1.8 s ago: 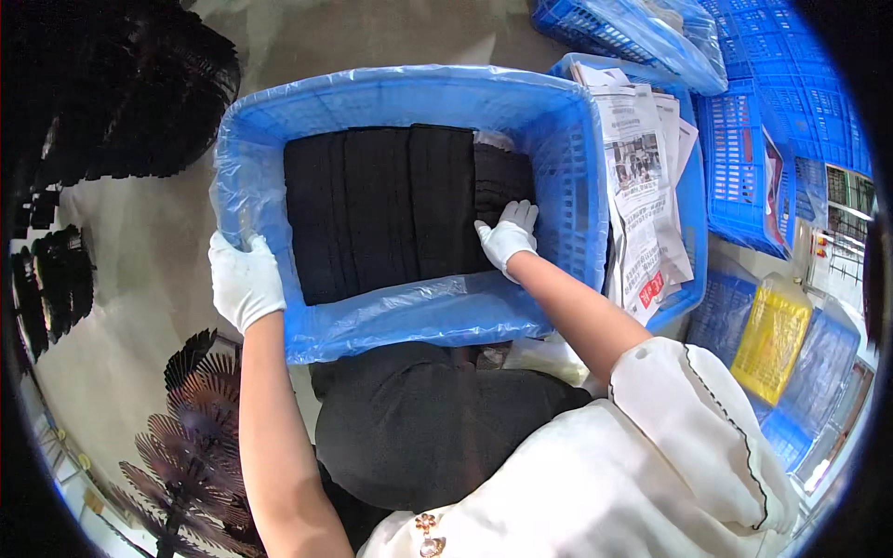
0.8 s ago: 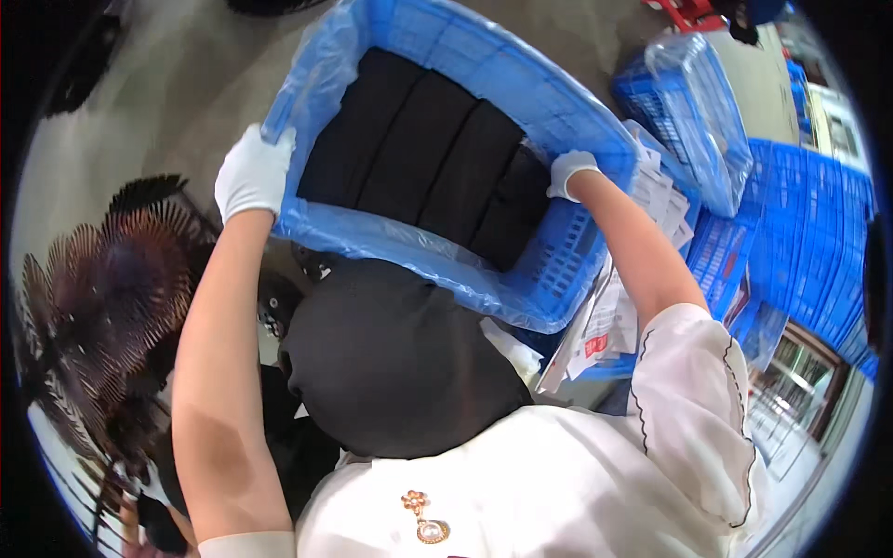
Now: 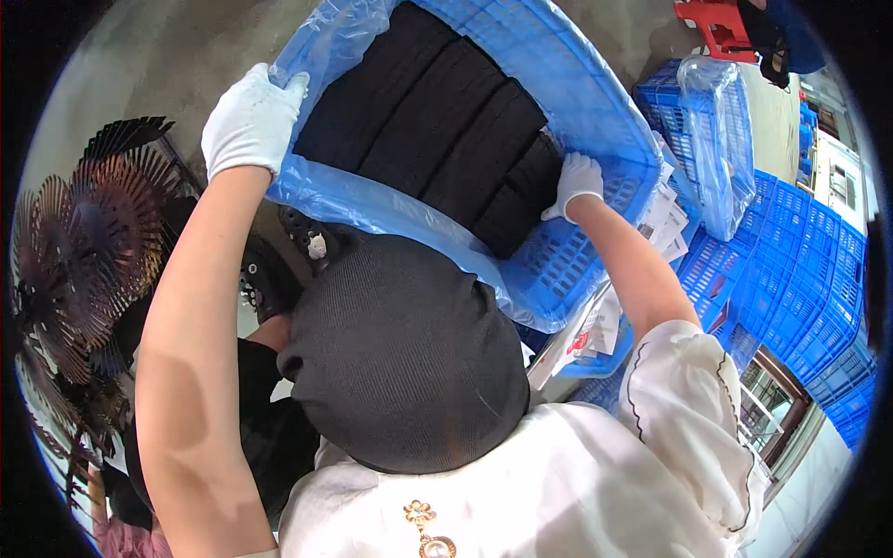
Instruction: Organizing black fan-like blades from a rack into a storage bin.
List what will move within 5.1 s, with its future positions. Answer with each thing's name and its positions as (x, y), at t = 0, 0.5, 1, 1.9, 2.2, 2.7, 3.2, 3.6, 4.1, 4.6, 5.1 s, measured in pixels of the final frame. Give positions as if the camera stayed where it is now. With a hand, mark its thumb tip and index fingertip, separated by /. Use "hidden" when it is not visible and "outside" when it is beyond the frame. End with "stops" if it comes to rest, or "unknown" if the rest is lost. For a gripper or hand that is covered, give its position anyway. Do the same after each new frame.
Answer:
right hand: (550, 214)/(573, 166) (546, 218)/(565, 153) (549, 212)/(564, 153) (569, 195)/(582, 154) (563, 199)/(575, 165) (562, 186)/(575, 169) (528, 226)/(534, 226) (542, 206)/(544, 193) (582, 146)/(579, 135) (571, 146)/(565, 136) (578, 151)/(572, 142)

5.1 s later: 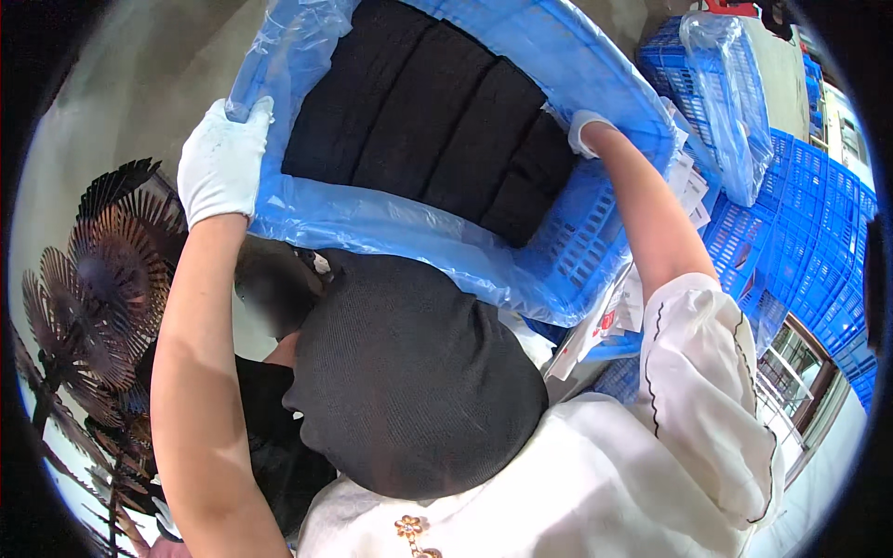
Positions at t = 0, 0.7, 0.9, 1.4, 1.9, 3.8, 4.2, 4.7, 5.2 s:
short stack of black blades: (532, 181) (517, 180) (523, 179) (507, 174) (496, 171) (502, 173) (502, 172) (508, 173) (513, 173)
left hand: (268, 105)/(246, 120) (257, 110)/(236, 128) (260, 111)/(240, 131) (255, 107)/(234, 130) (247, 108)/(226, 133) unknown
right hand: (580, 119)/(573, 110) (559, 124)/(552, 118) (575, 133)/(567, 127) (510, 212)/(507, 202) (494, 190)/(492, 181) (507, 205)/(501, 200) (518, 203)/(495, 197) (522, 196)/(509, 188) (526, 188)/(528, 180)

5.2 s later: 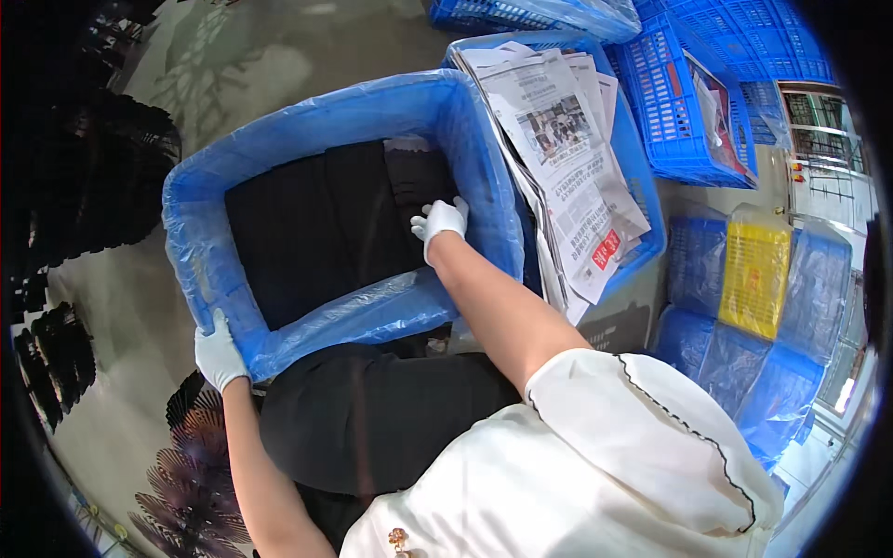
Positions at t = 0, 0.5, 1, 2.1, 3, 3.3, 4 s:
short stack of black blades: (423, 204) (423, 202) (426, 201) (421, 203) (435, 199) (440, 196) (412, 212)
right hand: (437, 207)/(439, 198) (430, 200)/(441, 200) (433, 193)/(451, 193) (439, 192)/(461, 172) (458, 212)/(462, 225) (470, 198)/(457, 225) (418, 226)/(420, 227)

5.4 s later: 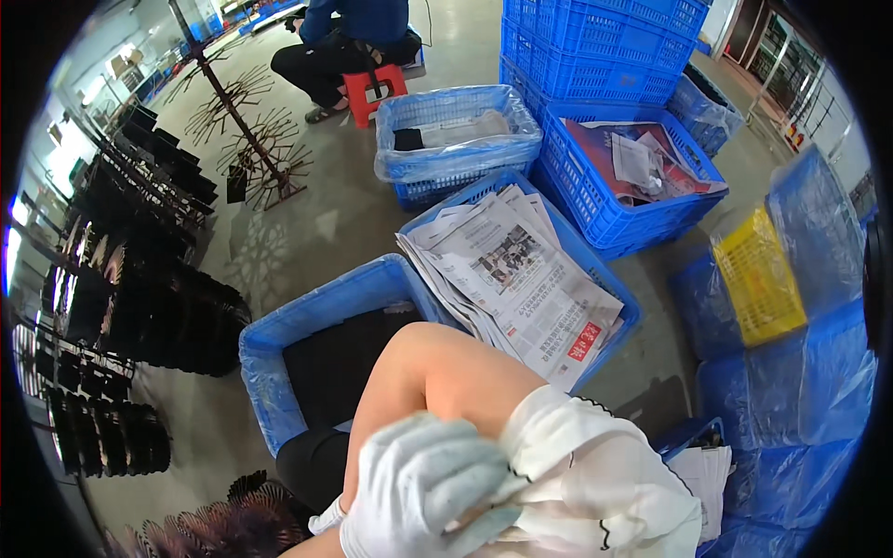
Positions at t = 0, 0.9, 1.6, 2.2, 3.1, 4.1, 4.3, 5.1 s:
left hand: (503, 490)/(499, 455) (466, 418)/(455, 419) (449, 415)/(454, 409) (489, 398)/(496, 386) (204, 379)/(207, 365) (150, 513)/(135, 448) unknown
right hand: (445, 429)/(456, 422) (303, 522)/(308, 515) (285, 516)/(286, 509) (281, 487)/(275, 483) (264, 448)/(247, 433) (307, 555)/(296, 556) (315, 552)/(311, 550) (324, 517)/(320, 519)

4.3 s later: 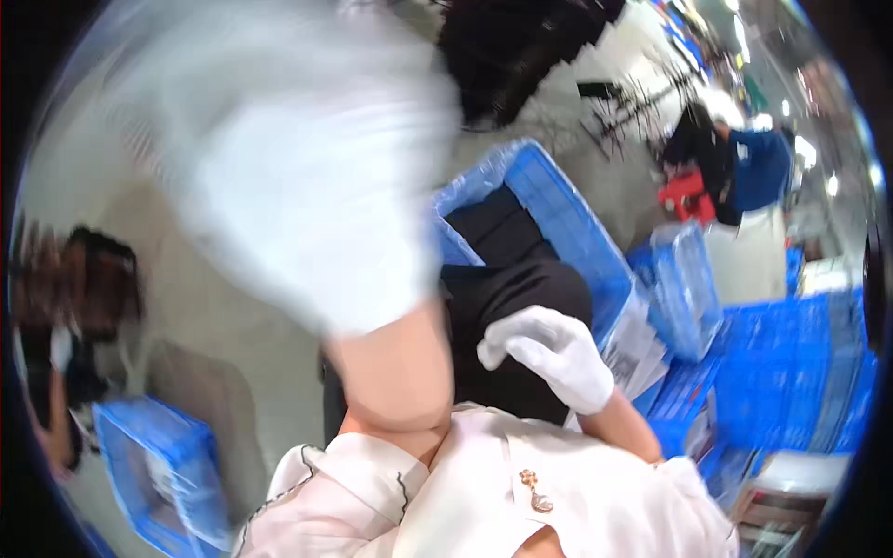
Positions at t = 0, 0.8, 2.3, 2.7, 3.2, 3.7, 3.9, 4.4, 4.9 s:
newspaper sheet with red masthead: (624, 365) (624, 365) (624, 365) (624, 365) (624, 365) (624, 365) (614, 382) stops
right hand: (519, 346)/(502, 334) (533, 331)/(507, 320) (589, 429)/(664, 393) (566, 391)/(606, 324) (577, 314)/(580, 304) (586, 376)/(585, 380) (566, 384)/(563, 388) (553, 394)/(549, 398) (565, 396)/(561, 401)

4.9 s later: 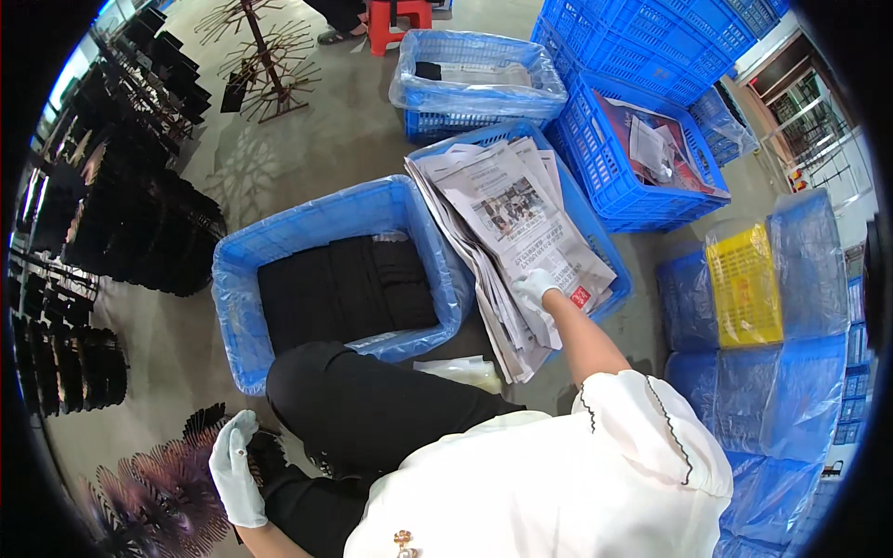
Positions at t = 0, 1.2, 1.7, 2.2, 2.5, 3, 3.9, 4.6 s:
left hand: (236, 432)/(246, 416) (264, 437)/(263, 419) (269, 442)/(268, 422) (273, 461)/(265, 440) (271, 491)/(262, 471) (204, 451)/(209, 425) (283, 386)/(283, 370) (297, 389)/(292, 377)
right hand: (515, 286)/(521, 288) (513, 283)/(518, 288) (522, 289)/(524, 289) (523, 293)/(521, 299) (523, 289)/(519, 297) (521, 280)/(515, 286) (510, 247)/(511, 247) (514, 256)/(514, 255)

